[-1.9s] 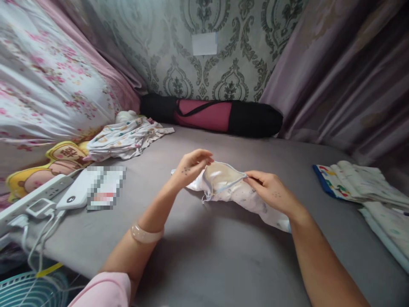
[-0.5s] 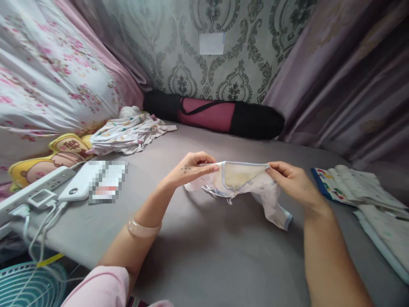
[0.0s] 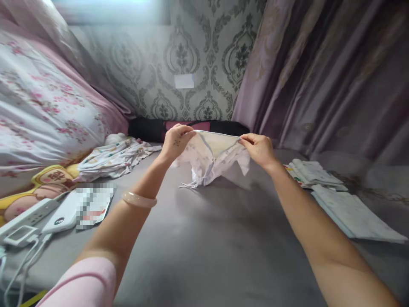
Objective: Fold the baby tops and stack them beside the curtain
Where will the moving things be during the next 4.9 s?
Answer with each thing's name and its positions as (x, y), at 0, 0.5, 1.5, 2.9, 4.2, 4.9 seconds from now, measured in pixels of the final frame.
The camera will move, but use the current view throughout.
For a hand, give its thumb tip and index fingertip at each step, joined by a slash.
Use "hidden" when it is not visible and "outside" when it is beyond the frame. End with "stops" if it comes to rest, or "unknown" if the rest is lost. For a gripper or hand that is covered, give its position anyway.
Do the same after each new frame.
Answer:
white baby top with blue trim: (212, 159) (219, 169) (217, 162) (218, 257) (214, 199) (214, 194)
left hand: (197, 135)/(195, 135) (199, 133)/(196, 135) (198, 130)/(196, 132) (170, 157)/(170, 162) (199, 167)/(194, 169) (211, 165)/(212, 164)
right hand: (239, 141)/(237, 141) (239, 139)/(238, 141) (240, 130)/(239, 133) unknown

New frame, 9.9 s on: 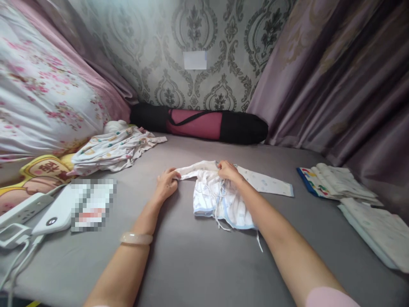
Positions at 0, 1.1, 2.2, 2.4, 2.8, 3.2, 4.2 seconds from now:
left hand: (173, 181)/(181, 178) (178, 172)/(177, 174) (170, 163)/(168, 163) (168, 162)/(168, 163) (167, 161)/(166, 161) (166, 159)/(165, 159) (204, 167)/(202, 161)
right hand: (220, 172)/(217, 168) (213, 162)/(213, 162) (209, 165)/(205, 165) (205, 164)/(204, 166) (205, 166)/(203, 163) (202, 167)/(200, 163) (200, 169)/(200, 162)

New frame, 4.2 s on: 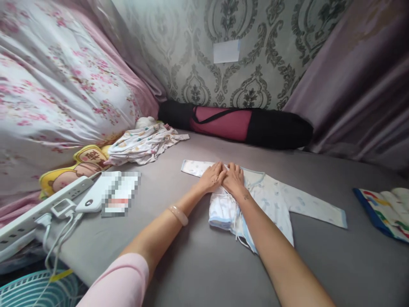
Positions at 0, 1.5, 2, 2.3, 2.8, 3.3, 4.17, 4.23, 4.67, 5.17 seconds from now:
left hand: (225, 172)/(223, 165) (205, 196)/(203, 185) (207, 218)/(209, 214) (222, 222)/(225, 217) (235, 221)/(230, 218) (240, 210)/(236, 215) (250, 223)/(251, 229) (250, 226)/(253, 231) (234, 212)/(237, 210) (223, 212)/(225, 211)
right hand: (221, 173)/(221, 165) (240, 186)/(233, 182) (240, 228)/(236, 216) (250, 220)/(255, 226) (252, 225)/(253, 229) (259, 211)/(257, 201) (259, 211)/(253, 200) (258, 211)/(251, 200) (249, 228)/(247, 235) (248, 188)/(248, 189)

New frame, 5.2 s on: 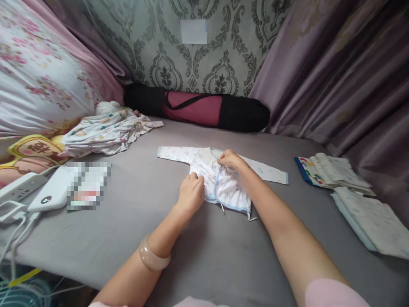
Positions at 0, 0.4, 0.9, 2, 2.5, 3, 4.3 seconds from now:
left hand: (200, 186)/(202, 185) (198, 196)/(196, 187) (195, 198)/(195, 187) (212, 187)/(218, 183) (211, 193)/(214, 189) (216, 192)/(217, 191) (219, 187)/(218, 189)
right hand: (221, 165)/(221, 166) (221, 165)/(221, 166) (224, 157)/(222, 159) (227, 164)/(225, 159) (229, 162)/(229, 156) (250, 216)/(240, 210) (252, 199)/(245, 202)

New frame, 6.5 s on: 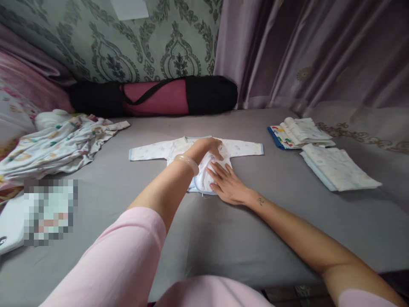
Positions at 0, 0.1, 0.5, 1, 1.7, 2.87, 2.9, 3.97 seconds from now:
right hand: (211, 186)/(206, 171) (208, 195)/(203, 178) (203, 216)/(198, 214) (195, 186)/(191, 190) (196, 187)/(191, 190) (174, 172)/(171, 161) (175, 173)/(171, 162) (167, 199)/(165, 180)

